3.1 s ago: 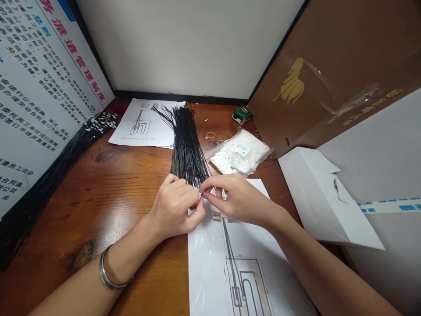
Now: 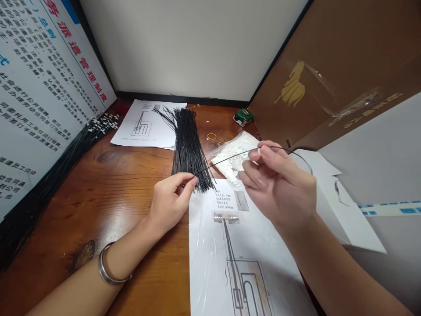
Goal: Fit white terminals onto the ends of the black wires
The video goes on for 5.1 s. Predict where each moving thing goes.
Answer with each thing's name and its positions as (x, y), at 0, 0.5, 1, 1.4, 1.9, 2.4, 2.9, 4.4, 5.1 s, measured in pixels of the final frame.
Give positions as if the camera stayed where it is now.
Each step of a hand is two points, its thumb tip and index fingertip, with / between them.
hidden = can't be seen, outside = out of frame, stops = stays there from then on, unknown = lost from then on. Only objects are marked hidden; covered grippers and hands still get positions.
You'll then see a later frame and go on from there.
thin black wire: (242, 154) (288, 140) (286, 151) (200, 208) (202, 210) (211, 202) (204, 218) (234, 201) (196, 215)
left hand: (196, 180)/(197, 182) (188, 174)/(183, 179) (179, 166)/(177, 170) (164, 158)/(163, 162) (188, 175)/(187, 182) (216, 217)/(214, 203) (208, 207)/(223, 203) (227, 245)/(236, 236) (180, 170)/(193, 162)
right hand: (259, 150)/(261, 148) (279, 140)/(283, 139) (254, 146)/(256, 147) (205, 214)/(201, 222) (205, 196)/(199, 200) (218, 185)/(205, 195) (217, 181)/(205, 190) (257, 148)/(248, 151) (206, 192)/(200, 203)

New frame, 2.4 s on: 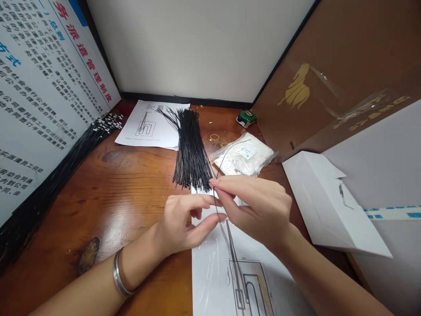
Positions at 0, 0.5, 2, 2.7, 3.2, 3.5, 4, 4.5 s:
thin black wire: (216, 202) (208, 217) (238, 201) (200, 215) (191, 224) (195, 216) (196, 227) (198, 230)
left hand: (220, 217)/(219, 202) (212, 207)/(228, 202) (231, 245)/(240, 236) (185, 169)/(197, 162) (206, 186)/(211, 185) (210, 193)/(209, 190) (215, 205)/(209, 196) (206, 182)/(213, 184)
right hand: (223, 185)/(209, 194) (222, 181)/(210, 189) (261, 149)/(252, 152) (211, 191)/(204, 203) (202, 212)/(197, 226) (222, 182)/(213, 180) (221, 182)/(210, 184) (212, 193)/(208, 207)

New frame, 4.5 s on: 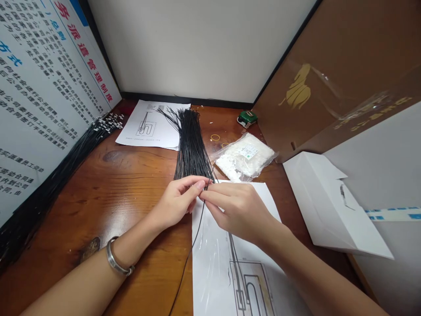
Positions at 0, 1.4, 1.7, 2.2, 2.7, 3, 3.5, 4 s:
thin black wire: (198, 230) (178, 242) stops
left hand: (206, 183)/(213, 185) (209, 183)/(208, 185) (209, 183)/(208, 188) (208, 187)/(208, 191) stops
right hand: (213, 194)/(208, 207) (210, 177)/(210, 178) (208, 182)/(208, 179) (209, 184)/(204, 184) (208, 182)/(204, 185) (209, 182)/(208, 181) (209, 182)/(209, 185) (209, 182)/(209, 185)

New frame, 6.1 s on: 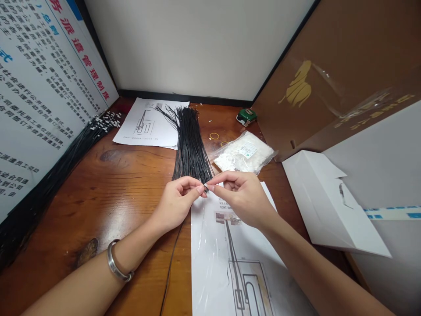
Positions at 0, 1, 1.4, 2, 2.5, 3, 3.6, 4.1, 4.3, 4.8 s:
thin black wire: (176, 241) (177, 241) (176, 241) (194, 224) hidden hidden hidden hidden hidden hidden
small white terminal: (206, 185) (206, 183) (205, 183) (265, 139) hidden hidden hidden hidden hidden hidden
thin black wire: hidden hidden hidden hidden hidden hidden hidden hidden (198, 181) (187, 206)
left hand: (207, 187)/(205, 191) (207, 185)/(206, 192) (206, 185)/(205, 191) (216, 201)/(222, 203) (99, 138)/(99, 147) (168, 162)/(169, 161) (189, 172)/(188, 177) (194, 172)/(190, 179) (204, 189)/(197, 196) (198, 172)/(195, 188)
right hand: (209, 185)/(208, 189) (208, 184)/(207, 188) (207, 185)/(205, 187) (263, 142)/(260, 143) (252, 172)/(243, 166) (244, 170)/(239, 165) (245, 161)/(238, 162) (215, 173)/(211, 175) (208, 184)/(204, 187) (193, 248)/(188, 252)

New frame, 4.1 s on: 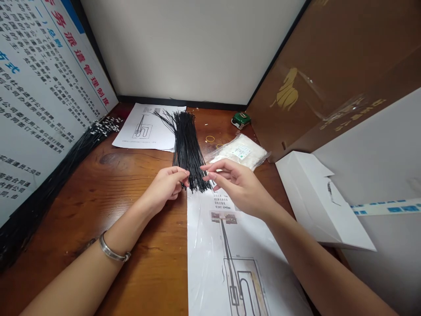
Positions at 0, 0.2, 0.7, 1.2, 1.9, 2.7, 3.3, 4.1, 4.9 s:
thin black wire: hidden (193, 181) (182, 204) (185, 222) (196, 228) (179, 225) (176, 234) (180, 233) (169, 237)
left hand: (190, 173)/(186, 180) (198, 189)/(192, 196) (193, 173)/(191, 188) (201, 208)/(190, 225) (189, 172)/(193, 196) (197, 184)/(196, 195) (206, 195)/(204, 198) (199, 188)/(196, 194) (204, 197)/(196, 200)
right hand: (208, 173)/(205, 176) (202, 183)/(199, 187) (187, 243)/(183, 247) (200, 190)/(195, 194) (196, 198)/(194, 202) (212, 171)/(209, 172) (218, 165)/(216, 165) (204, 180)/(203, 181) (198, 182)/(200, 185)

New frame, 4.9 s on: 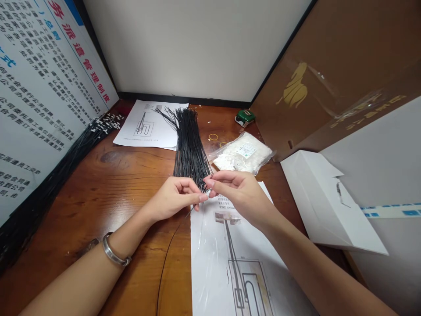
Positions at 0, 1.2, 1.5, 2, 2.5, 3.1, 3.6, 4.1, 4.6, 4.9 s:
thin black wire: (172, 239) (185, 237) (181, 237) (170, 238) (168, 240) stops
left hand: (209, 197)/(200, 201) (206, 189)/(203, 200) (205, 187)/(203, 192) (203, 186)/(202, 189) (205, 187)/(202, 191) (202, 184)/(202, 188) (201, 184)/(201, 188) (202, 185)/(204, 190) (203, 184)/(203, 188) (201, 184)/(200, 184)
right hand: (203, 182)/(205, 185) (203, 182)/(202, 183) (203, 183)/(202, 186) (205, 185)/(199, 183) (206, 186)/(200, 185) (204, 188)/(196, 185) (206, 186)/(200, 179) (203, 184)/(202, 182) stops

